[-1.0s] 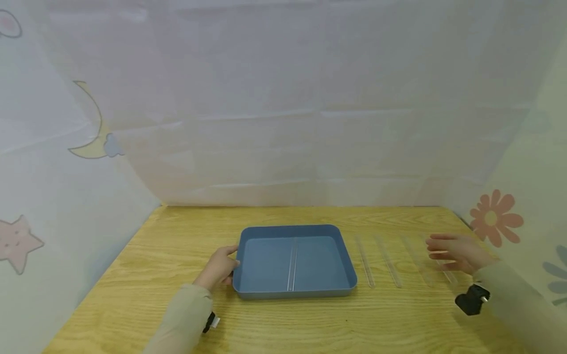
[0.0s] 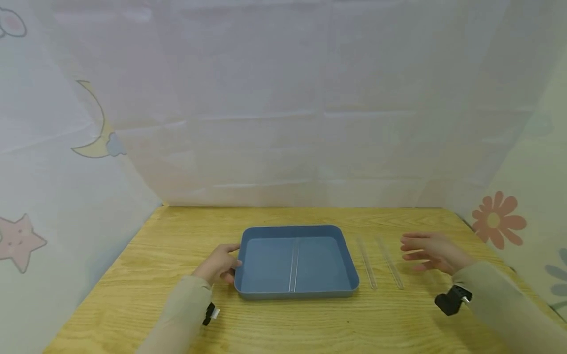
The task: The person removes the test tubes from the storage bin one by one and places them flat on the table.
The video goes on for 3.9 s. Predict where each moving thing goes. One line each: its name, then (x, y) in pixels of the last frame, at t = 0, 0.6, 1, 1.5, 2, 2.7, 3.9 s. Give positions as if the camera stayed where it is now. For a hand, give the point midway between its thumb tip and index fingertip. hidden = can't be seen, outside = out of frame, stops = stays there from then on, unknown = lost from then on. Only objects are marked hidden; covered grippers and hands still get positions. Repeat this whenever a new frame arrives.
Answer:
right hand: (412, 240) (397, 240) (389, 241) (377, 239) (366, 239) (348, 238) (326, 238)

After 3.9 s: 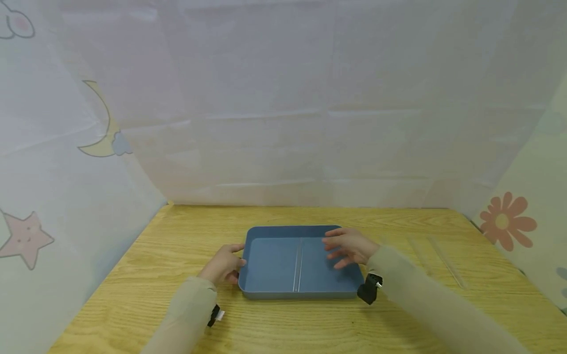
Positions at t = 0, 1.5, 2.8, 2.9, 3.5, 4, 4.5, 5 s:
clear glass test tube: (299, 265) (298, 266) (311, 265) (313, 264) (326, 260) (333, 258) (336, 258) (340, 259)
right hand: (330, 238) (306, 247) (311, 248) (313, 246) (322, 236) (328, 236) (332, 234) (338, 235)

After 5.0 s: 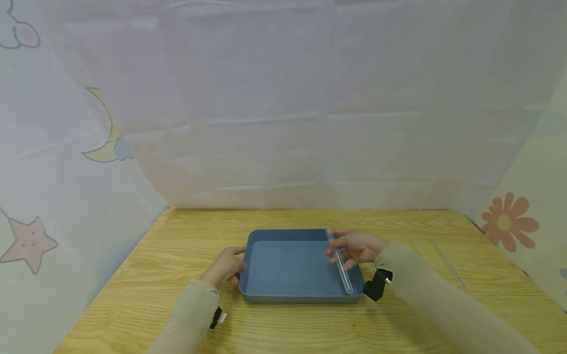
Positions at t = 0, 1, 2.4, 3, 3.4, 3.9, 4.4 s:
clear glass test tube: (339, 261) (350, 261) (366, 260) (370, 260) (372, 260) (377, 261) (382, 262)
right hand: (336, 237) (347, 236) (361, 237) (365, 237) (367, 238) (371, 238) (376, 239)

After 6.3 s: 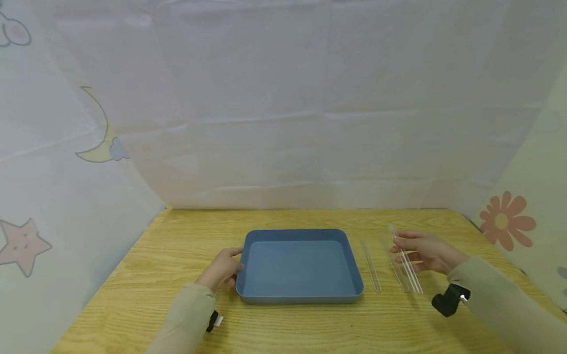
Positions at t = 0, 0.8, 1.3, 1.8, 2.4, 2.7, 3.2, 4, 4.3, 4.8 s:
clear glass test tube: (406, 260) (414, 259) (418, 259) (423, 261) (430, 260) (435, 260) (442, 261) (448, 260) (451, 260) (456, 262)
right hand: (402, 237) (410, 238) (414, 237) (421, 242) (429, 241) (435, 241) (441, 241) (447, 241) (449, 241) (453, 243)

